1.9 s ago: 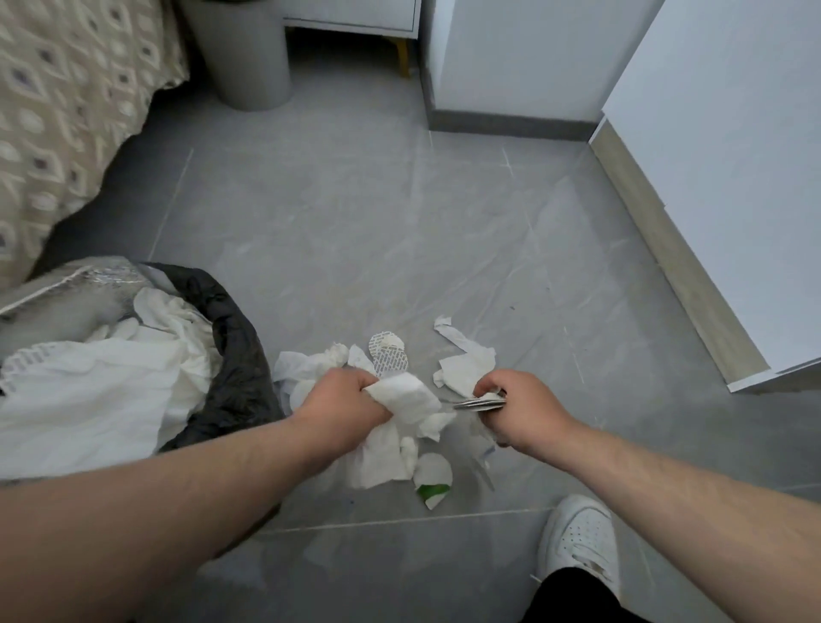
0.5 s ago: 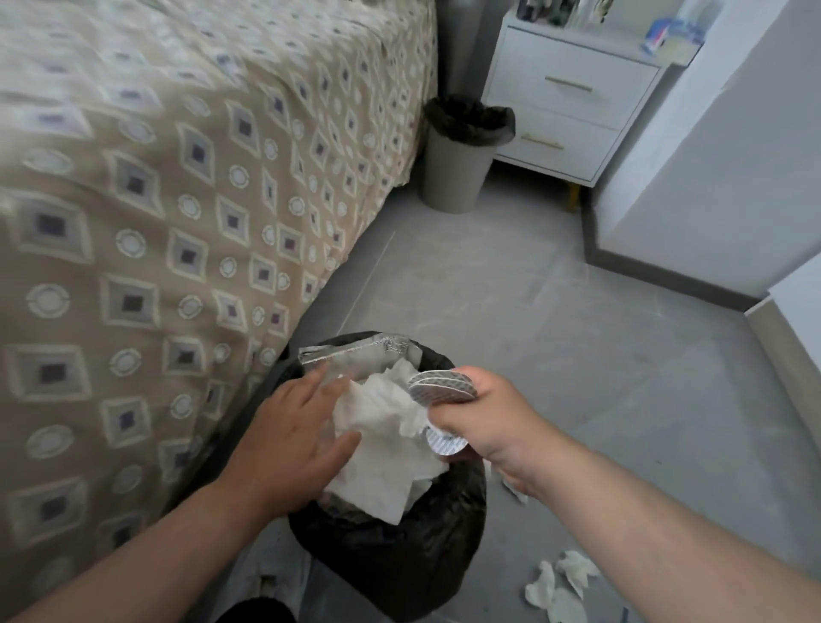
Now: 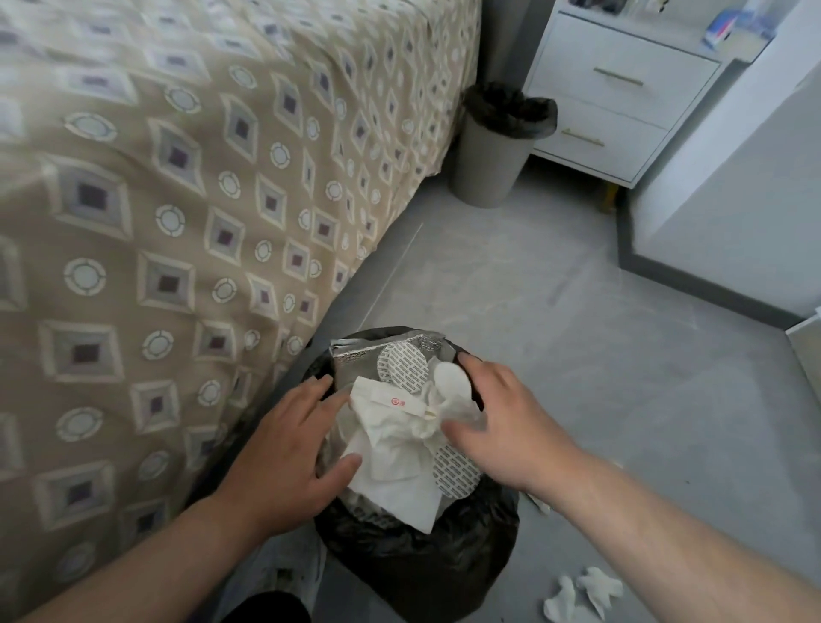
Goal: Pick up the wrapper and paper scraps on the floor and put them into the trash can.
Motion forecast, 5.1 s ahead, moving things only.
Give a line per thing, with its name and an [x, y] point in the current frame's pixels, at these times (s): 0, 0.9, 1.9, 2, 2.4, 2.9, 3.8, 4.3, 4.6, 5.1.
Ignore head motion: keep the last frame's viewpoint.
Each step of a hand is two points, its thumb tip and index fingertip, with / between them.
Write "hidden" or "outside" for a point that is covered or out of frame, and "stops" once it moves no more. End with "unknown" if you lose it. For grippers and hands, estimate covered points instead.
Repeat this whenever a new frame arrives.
crumpled tissues with green wrapper: outside outside outside outside outside [566, 596] [549, 581] [629, 533] [625, 441] [409, 457]
crumpled tissue with round seals: [638, 536] [638, 536] [638, 536] [638, 536] [638, 536] [628, 595] outside outside [726, 537] [553, 463]
left hand: [358, 454]/[351, 386] [401, 438]/[388, 373] [529, 517]/[500, 453] [534, 520]/[518, 453] [556, 562]/[552, 523] outside/[578, 575] [550, 601]/[556, 598] [626, 552]/[632, 544] [629, 469]/[645, 458] [408, 474]/[408, 451]
right hand: [440, 420]/[456, 347] [510, 404]/[498, 381] outside/[624, 622] outside/[618, 621] outside/[624, 555] outside/[610, 597] outside/[598, 618] outside [729, 556]/[712, 521] [544, 478]/[538, 452]

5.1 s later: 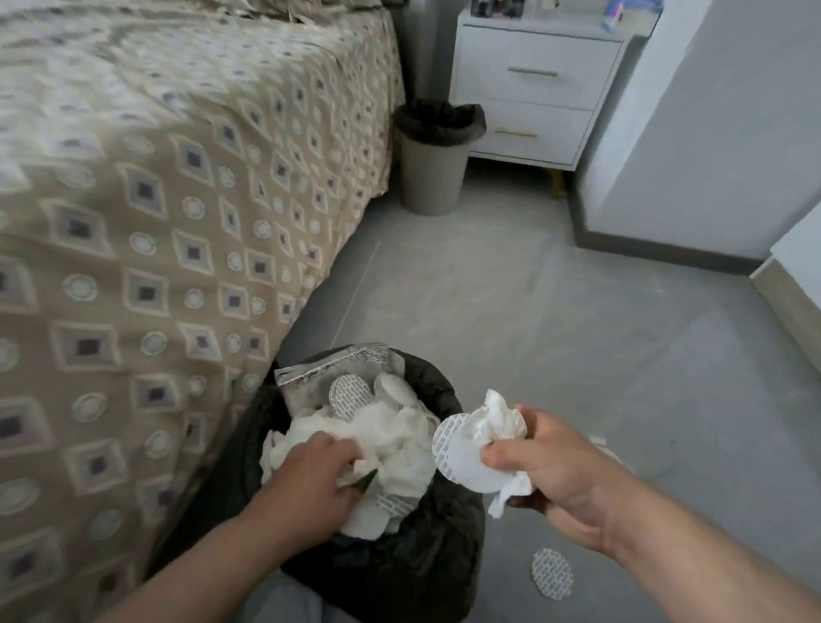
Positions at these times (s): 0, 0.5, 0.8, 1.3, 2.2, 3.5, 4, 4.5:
crumpled tissues with green wrapper: [366, 469] [318, 434] [331, 416] [331, 416] [331, 416] hidden hidden hidden
crumpled tissue with round seals: [482, 446] [378, 403] [382, 407] [382, 407] [382, 407] hidden hidden hidden
round printed seal: [552, 573] [552, 573] [552, 573] [552, 573] [552, 573] [550, 590] [538, 595] [564, 476]
left hand: [363, 485]/[364, 464] [331, 490]/[355, 452] [332, 474]/[349, 433] [307, 415]/[328, 397] [353, 445]/[350, 397] [550, 583]/[558, 565] [550, 599]/[533, 578] [555, 473]/[560, 467]
right hand: [479, 462]/[473, 438] [366, 416]/[392, 389] [418, 403]/[417, 370] [420, 457]/[383, 400] [406, 468]/[398, 394] outside outside [639, 581]/[621, 571]

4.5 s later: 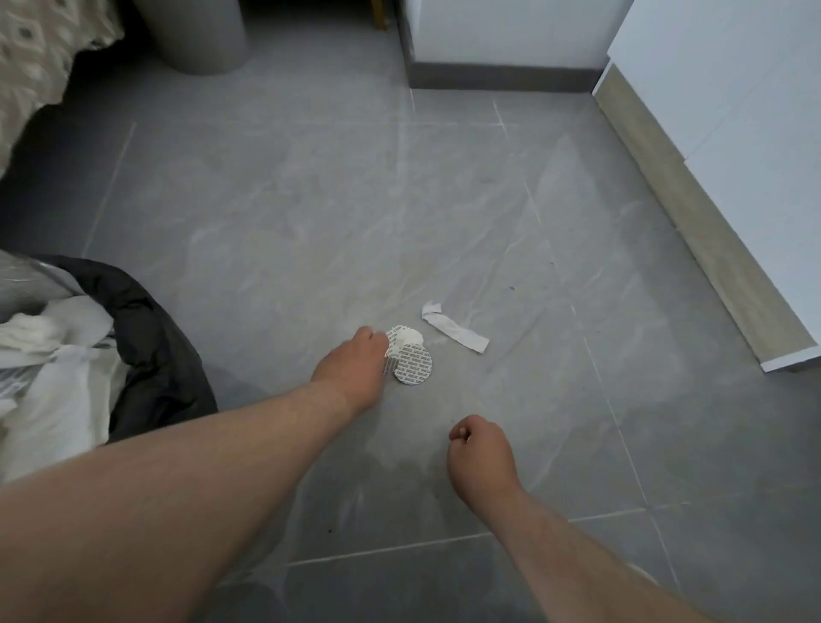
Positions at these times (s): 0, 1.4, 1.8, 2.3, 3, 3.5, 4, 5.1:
round printed seal: [387, 360] outside outside outside outside outside outside hidden
thin blue wrapper strip: hidden [107, 403] [38, 393] stops
overlapping round printed seals: [409, 356] [409, 356] [409, 356] [409, 356] [417, 362] [404, 363] [153, 257] outside
white paper strip: [454, 329] [454, 329] [454, 329] [447, 325] [438, 321] [445, 349] [363, 241] [44, 378]
left hand: [369, 361]/[377, 352] outside/[7, 395] outside outside/[53, 409] [414, 372]/[410, 329] [397, 363]/[395, 357] [153, 253]/[142, 242] outside
right hand: [466, 443]/[451, 438] [87, 410]/[18, 386] [16, 360]/[4, 338] [345, 332]/[331, 313] [449, 336]/[454, 315] [460, 350]/[466, 357] [394, 253]/[400, 269] outside

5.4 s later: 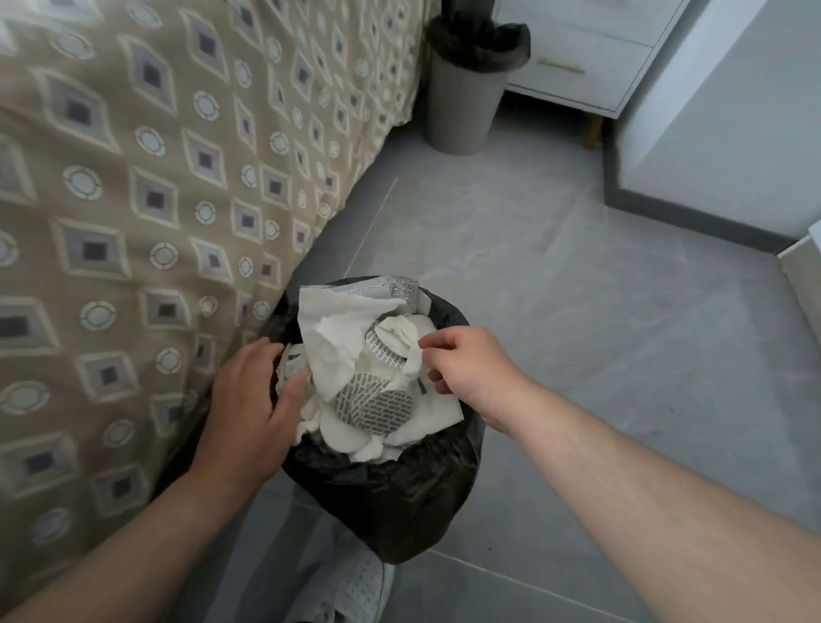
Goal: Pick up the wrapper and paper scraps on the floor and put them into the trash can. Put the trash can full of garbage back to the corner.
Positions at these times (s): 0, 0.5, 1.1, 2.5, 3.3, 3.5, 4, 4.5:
full trash can with black liner: [378, 411] [378, 411] [434, 412] hidden hidden hidden hidden hidden
white paper strip: [417, 357] [455, 364] [499, 371] hidden hidden hidden hidden hidden
left hand: [302, 372]/[290, 351] [287, 373]/[296, 354] [339, 350]/[341, 331] unknown
right hand: [426, 352]/[411, 345] [392, 382]/[394, 375] [531, 349]/[533, 377] unknown

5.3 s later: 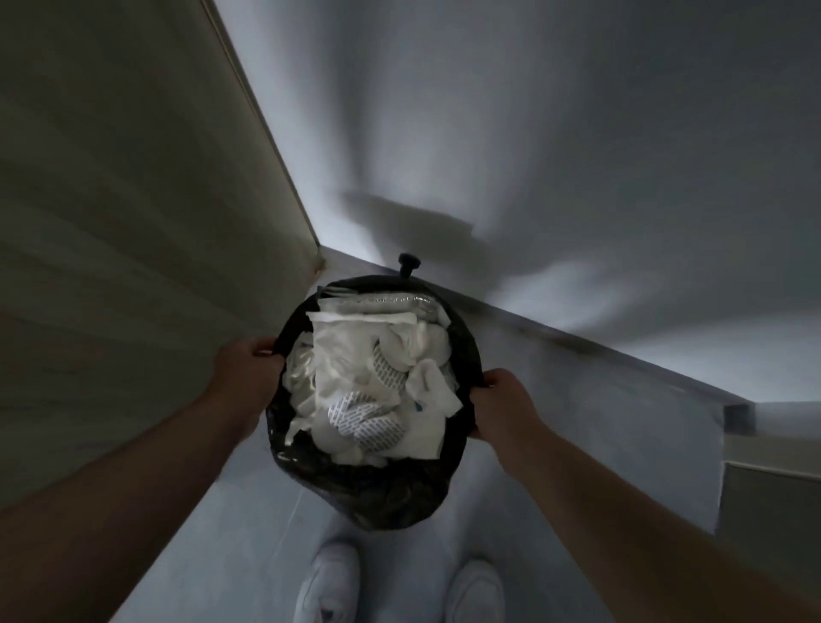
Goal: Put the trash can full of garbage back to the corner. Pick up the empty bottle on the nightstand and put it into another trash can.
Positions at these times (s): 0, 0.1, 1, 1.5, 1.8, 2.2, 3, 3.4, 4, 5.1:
full trash can with black liner: [375, 396] [367, 383] [352, 351] [328, 353] [328, 353] [328, 353] [328, 353] hidden hidden hidden
left hand: [284, 357]/[292, 341] [282, 343]/[287, 329] [277, 310]/[280, 300] [290, 280]/[289, 304] [140, 93]/[186, 111] unknown
right hand: [472, 393]/[466, 386] [458, 382]/[453, 375] [428, 352]/[427, 346] [439, 322]/[442, 334] [564, 216]/[561, 179] unknown

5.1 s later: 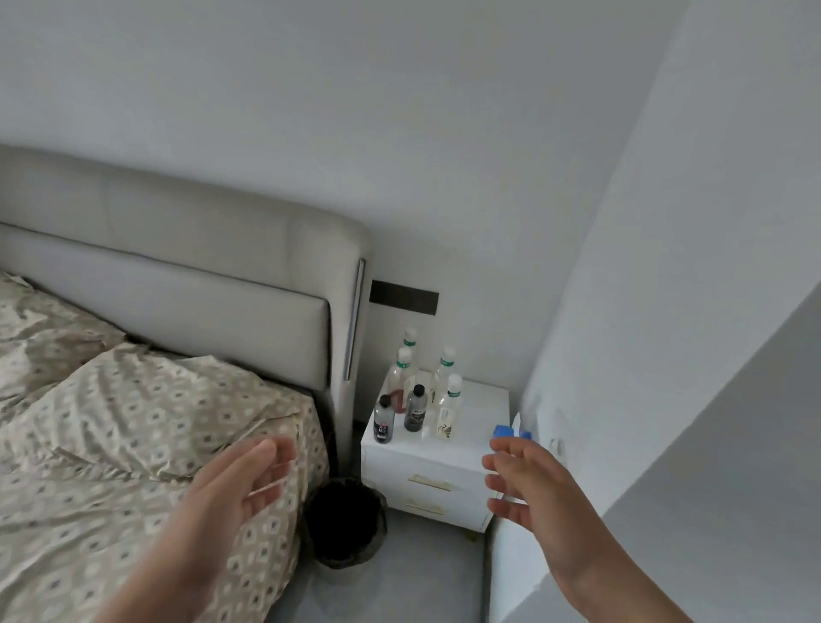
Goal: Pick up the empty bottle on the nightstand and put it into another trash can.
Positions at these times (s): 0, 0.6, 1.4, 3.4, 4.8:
empty clear bottle with white cap: [448, 409] [448, 409] [448, 409] hidden [446, 390]
small white cap: hidden [426, 428] [426, 428] [353, 523] hidden
left hand: [263, 450]/[296, 446] [361, 347]/[364, 350] [396, 401]/[392, 385] [328, 510]/[330, 509] [424, 396]/[417, 384]
right hand: [499, 460]/[484, 451] [464, 395]/[462, 389] [423, 432]/[433, 431] [351, 526]/[352, 526] [439, 389]/[459, 377]

